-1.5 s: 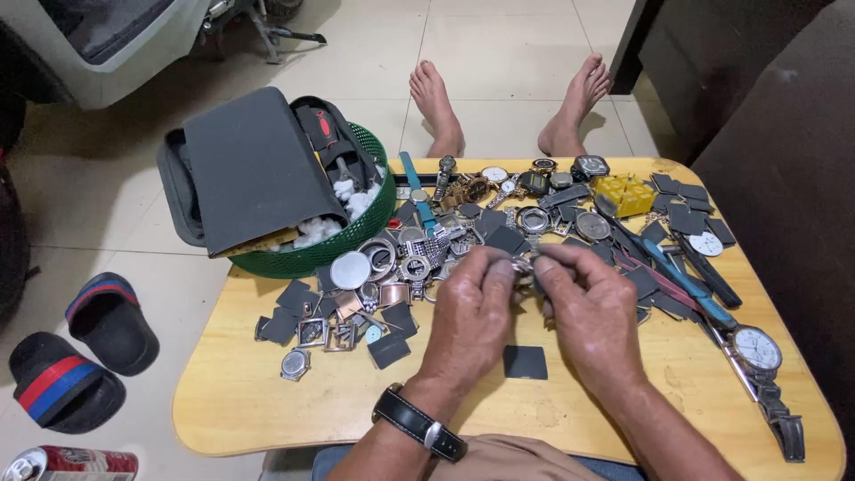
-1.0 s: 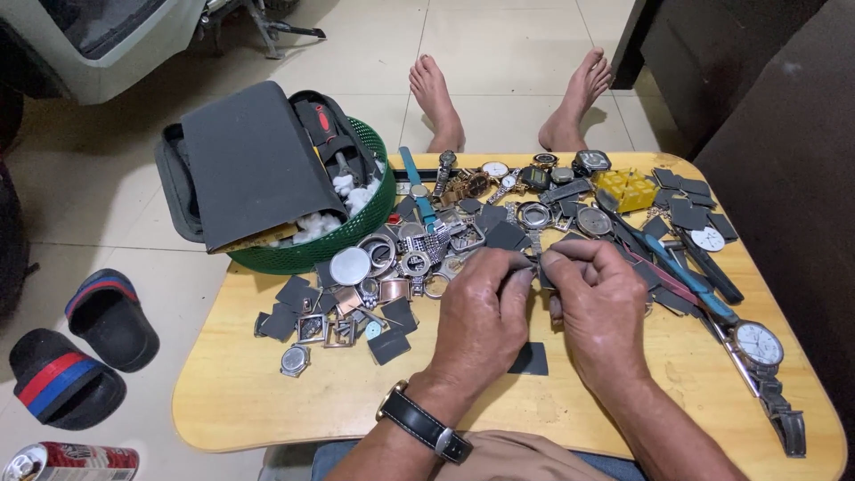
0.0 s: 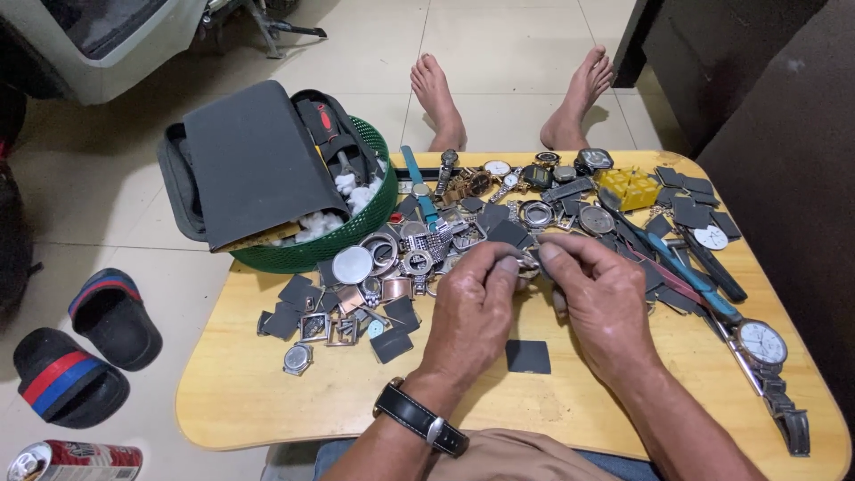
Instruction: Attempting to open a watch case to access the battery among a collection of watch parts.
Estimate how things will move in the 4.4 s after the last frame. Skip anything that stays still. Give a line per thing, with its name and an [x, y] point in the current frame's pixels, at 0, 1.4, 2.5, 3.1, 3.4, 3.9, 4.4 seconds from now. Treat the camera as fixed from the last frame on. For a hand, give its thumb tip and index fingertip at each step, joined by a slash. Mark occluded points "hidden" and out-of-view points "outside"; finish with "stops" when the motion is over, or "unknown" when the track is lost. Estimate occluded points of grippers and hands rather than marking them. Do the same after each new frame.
small dark gray sandpaper piece: [537, 250] hidden [542, 259] [544, 266] [539, 271] [544, 265] [533, 276]
left hand: [503, 258]/[524, 255] [513, 268]/[531, 268] [522, 264]/[535, 265] [512, 265]/[513, 244] [500, 263]/[510, 246] [500, 266]/[517, 243] [498, 261]/[504, 253]

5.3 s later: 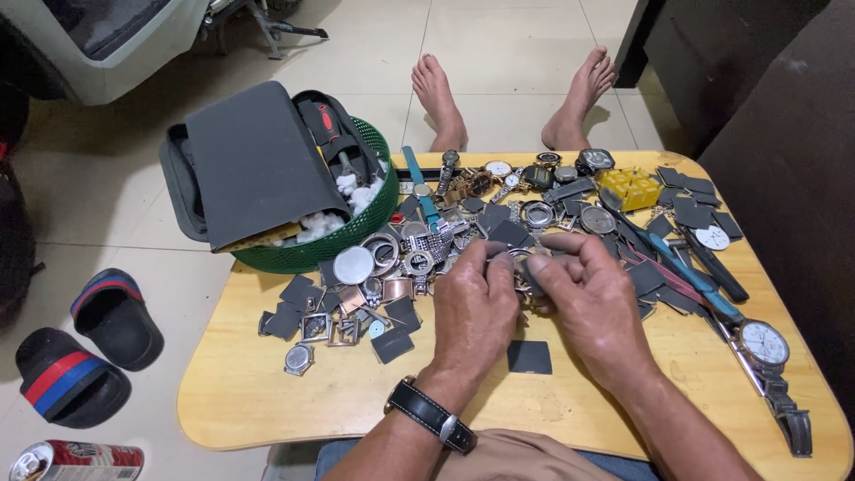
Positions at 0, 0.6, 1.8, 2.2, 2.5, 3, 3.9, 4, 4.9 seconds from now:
left hand: [501, 261]/[514, 255] [515, 270]/[526, 270] [512, 264]/[524, 255] [509, 265]/[521, 260] [508, 262]/[519, 261] [500, 262]/[503, 259] [498, 265]/[512, 257] [495, 262]/[505, 252] [503, 267]/[514, 262]
right hand: [540, 256]/[546, 242] [537, 246]/[548, 234] [549, 252]/[556, 237] [540, 253]/[544, 236] [546, 245]/[540, 238] [534, 266]/[541, 241] [543, 249]/[549, 238] [519, 274]/[544, 239] [538, 252]/[548, 237]

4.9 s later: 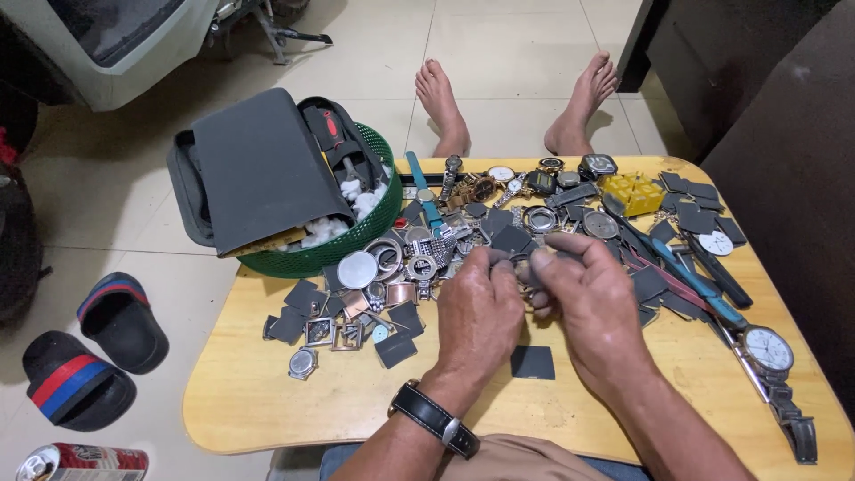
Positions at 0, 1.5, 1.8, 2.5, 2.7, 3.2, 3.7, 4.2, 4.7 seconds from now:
left hand: [502, 269]/[514, 264] [499, 264]/[505, 257] [497, 264]/[503, 263] [505, 269]/[517, 240] [498, 268]/[507, 249] [496, 265]/[505, 249] [497, 261]/[508, 251] [498, 266]/[507, 267] [495, 269]/[508, 259]
right hand: [537, 255]/[548, 239] [543, 254]/[551, 240] [533, 266]/[549, 244] [545, 253]/[556, 240] [531, 271]/[549, 244] [527, 282]/[534, 250] [531, 269]/[541, 242] stops

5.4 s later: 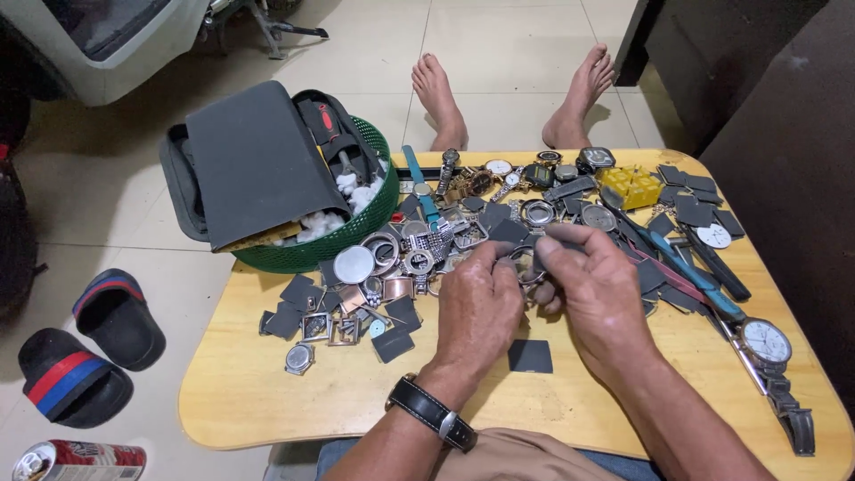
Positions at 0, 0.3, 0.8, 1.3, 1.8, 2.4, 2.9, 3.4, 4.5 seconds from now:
small dark gray sandpaper piece: [540, 258] [544, 252] [528, 273] [544, 257] [545, 260] [534, 265] [549, 254] [562, 245] [535, 276]
left hand: [504, 266]/[522, 253] [504, 266]/[521, 262] [498, 267]/[513, 247] [498, 273]/[515, 243] [498, 268]/[511, 257] [501, 257]/[506, 259] [496, 263]/[505, 247] [501, 262]/[512, 260] [491, 261]/[497, 247]
right hand: [545, 245]/[551, 232] [550, 240]/[550, 231] [529, 265]/[543, 238] [550, 245]/[550, 233] [548, 248]/[551, 236] [539, 259]/[548, 239] [544, 254]/[551, 235] [553, 246]/[554, 228] [534, 267]/[544, 243]

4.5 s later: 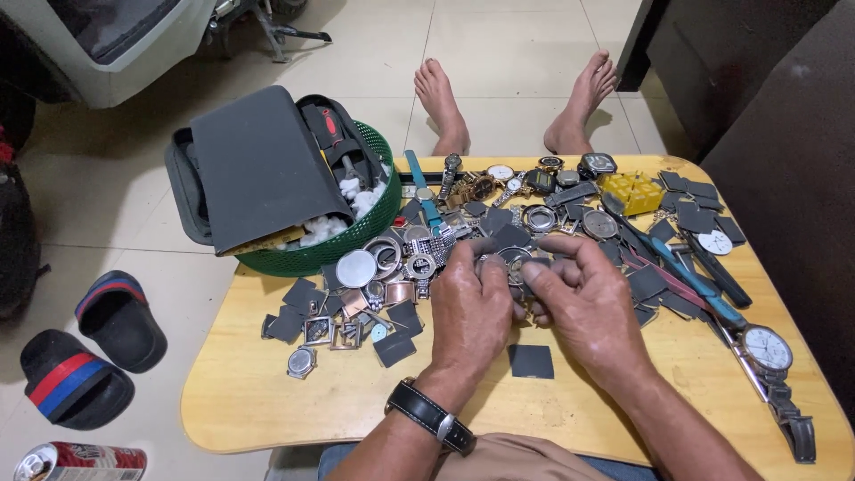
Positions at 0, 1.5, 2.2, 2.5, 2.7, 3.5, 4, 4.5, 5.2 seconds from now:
round silver watch case: [516, 267] [526, 272] [528, 271] [541, 277] [537, 278] [520, 268] [536, 267] [529, 265] [539, 267]
small dark gray sandpaper piece: [533, 278] [545, 264] [543, 266] [552, 267] [555, 273] [561, 264] [553, 254] [541, 272] [546, 254]
left hand: [489, 263]/[495, 249] [505, 263]/[514, 266] [506, 261]/[521, 261] [515, 270]/[522, 271] [514, 269]/[520, 267] [502, 264]/[510, 255] [514, 266]/[522, 257] [510, 266]/[523, 259] [519, 262]/[524, 252]
right hand: [532, 269]/[542, 245] [539, 268]/[549, 244] [545, 264]/[549, 250] [566, 248]/[566, 243] [563, 253]/[563, 239] [571, 243]/[572, 235] [556, 247]/[562, 234] [542, 259]/[551, 241] [554, 245]/[560, 236]

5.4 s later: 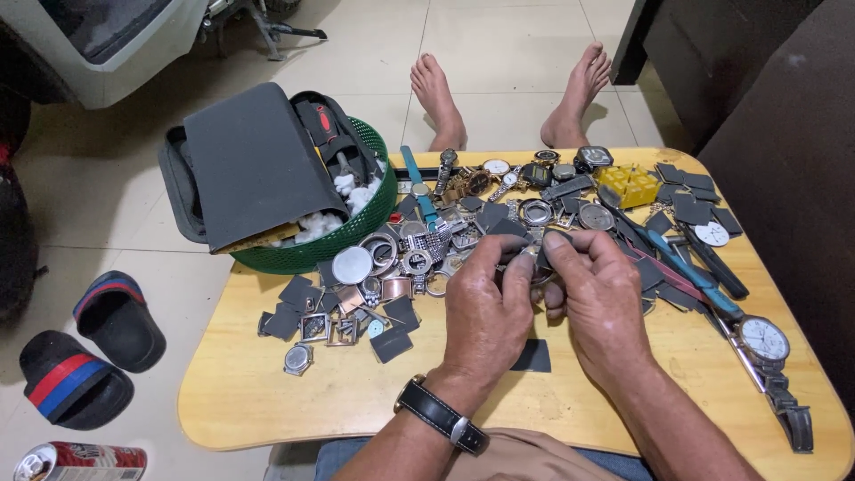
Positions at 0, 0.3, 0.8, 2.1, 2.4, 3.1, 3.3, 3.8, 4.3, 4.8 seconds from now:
small dark gray sandpaper piece: [546, 250] [550, 243] [566, 246] [547, 246] [544, 247] [545, 258] [548, 249] [545, 246] [547, 250] [547, 257]
left hand: [520, 256]/[524, 248] [531, 265]/[540, 255] [519, 259]/[527, 250] [527, 263]/[536, 259] [523, 261]/[532, 258] [518, 255]/[530, 259] [517, 256]/[532, 260] [524, 260]/[534, 262] [527, 274]/[540, 266] [524, 274]/[534, 260]
right hand: [551, 241]/[552, 243] [560, 239]/[549, 244] [578, 232]/[569, 244] [556, 240]/[555, 230] [554, 245]/[550, 235] [552, 249]/[550, 240] [555, 237]/[554, 231] [553, 240]/[552, 233] [559, 243]/[560, 231] [561, 249]/[562, 239]

